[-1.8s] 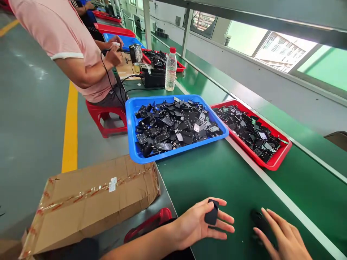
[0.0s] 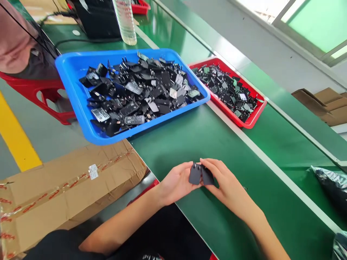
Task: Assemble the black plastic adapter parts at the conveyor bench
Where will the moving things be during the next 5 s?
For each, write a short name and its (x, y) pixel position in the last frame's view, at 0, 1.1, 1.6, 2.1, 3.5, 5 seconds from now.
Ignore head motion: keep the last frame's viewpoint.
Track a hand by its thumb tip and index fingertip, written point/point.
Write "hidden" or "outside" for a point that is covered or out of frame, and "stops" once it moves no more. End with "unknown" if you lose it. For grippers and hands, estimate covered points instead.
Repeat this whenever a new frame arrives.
black two-pin adapter plate: (195, 175) (178, 182) hidden hidden hidden (190, 207)
left hand: (194, 163)/(208, 167) (184, 172)/(184, 184) (177, 179)/(182, 186) (158, 210)/(151, 221) outside (188, 215)/(209, 198)
right hand: (206, 182)/(199, 162) (240, 126)/(244, 111) unknown

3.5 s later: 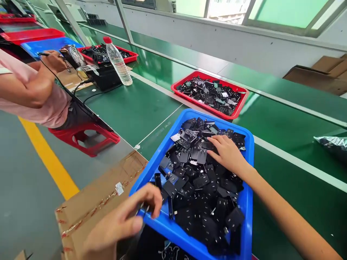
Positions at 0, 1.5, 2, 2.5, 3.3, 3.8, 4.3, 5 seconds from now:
black two-pin adapter plate: hidden (183, 184) (182, 181) (175, 177) (176, 179) (177, 178) (166, 179) hidden
black two-pin adapter plate: hidden (200, 179) (197, 169) (195, 182) (196, 177) (196, 177) hidden hidden
left hand: (148, 222)/(160, 215) (182, 190)/(195, 176) (182, 185)/(194, 173) (180, 182)/(186, 165) (175, 183)/(188, 171) (179, 187)/(187, 166) (172, 174)/(178, 176) (188, 185)/(192, 178)
right hand: (210, 150)/(208, 141) (205, 169)/(192, 169) (204, 171)/(201, 171) (192, 193)/(195, 201) (200, 181)/(201, 196) (199, 181)/(199, 195) (214, 173)/(218, 188) (203, 174)/(201, 172)

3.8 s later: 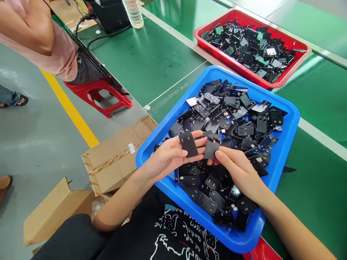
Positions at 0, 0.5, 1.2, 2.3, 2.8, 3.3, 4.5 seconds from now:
black two-pin adapter plate: (188, 144) (174, 142) hidden hidden hidden hidden hidden
black two-pin adapter plate: hidden hidden hidden hidden (213, 156) (213, 164) (198, 150)
left hand: (191, 153)/(202, 132) (183, 138)/(190, 142) (200, 153)/(207, 147) (214, 172)/(200, 187) (213, 168)/(205, 172) (214, 171)/(215, 174) (204, 158)/(194, 178)
right hand: (216, 151)/(213, 167) (240, 145)/(239, 163) (220, 146)/(217, 144) (207, 190)/(214, 199) (216, 164)/(223, 178) (204, 179)/(209, 155) (240, 143)/(247, 157)

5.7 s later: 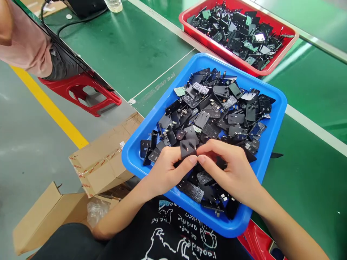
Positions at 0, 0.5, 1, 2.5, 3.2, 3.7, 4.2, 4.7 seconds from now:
black two-pin adapter plate: (188, 150) (189, 152) (191, 153) (192, 153) (192, 154) stops
right hand: (199, 158)/(198, 161) (194, 159)/(194, 167) (194, 160)/(196, 166) (195, 164)/(198, 166) stops

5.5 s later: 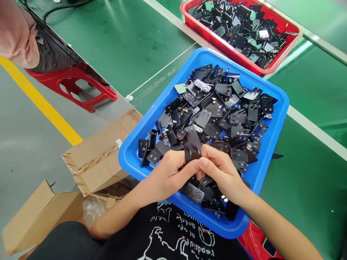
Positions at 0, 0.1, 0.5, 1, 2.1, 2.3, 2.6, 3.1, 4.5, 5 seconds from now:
blue plastic tray of black parts: (208, 135) (208, 135) (208, 135) (208, 135) (208, 135) (208, 135) (208, 135) (167, 130) (120, 35) (120, 35)
black two-pin adapter plate: (192, 152) (193, 154) (196, 156) (203, 149) (213, 157) hidden hidden hidden hidden hidden
left hand: (202, 163)/(200, 179) (200, 162)/(201, 179) (194, 162)/(194, 181) (198, 161)/(195, 175) (199, 157)/(205, 150) (175, 166)/(183, 155) (117, 173)/(118, 171) (118, 154)/(123, 156) unknown
right hand: (198, 159)/(204, 174) (202, 156)/(205, 174) (200, 154)/(203, 171) (206, 149)/(206, 156) (209, 163)/(204, 149) (242, 158)/(241, 130) (277, 162)/(273, 168) (223, 155)/(227, 163) outside/(338, 216) outside

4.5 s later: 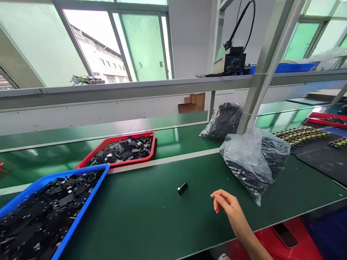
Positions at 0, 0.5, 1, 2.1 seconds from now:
black two-pin adapter plate: (183, 188) (183, 188) (182, 194) (176, 240)
right hand: (214, 194)/(209, 200) (235, 165)/(237, 153) (186, 196)/(183, 198) (180, 254)/(178, 233)

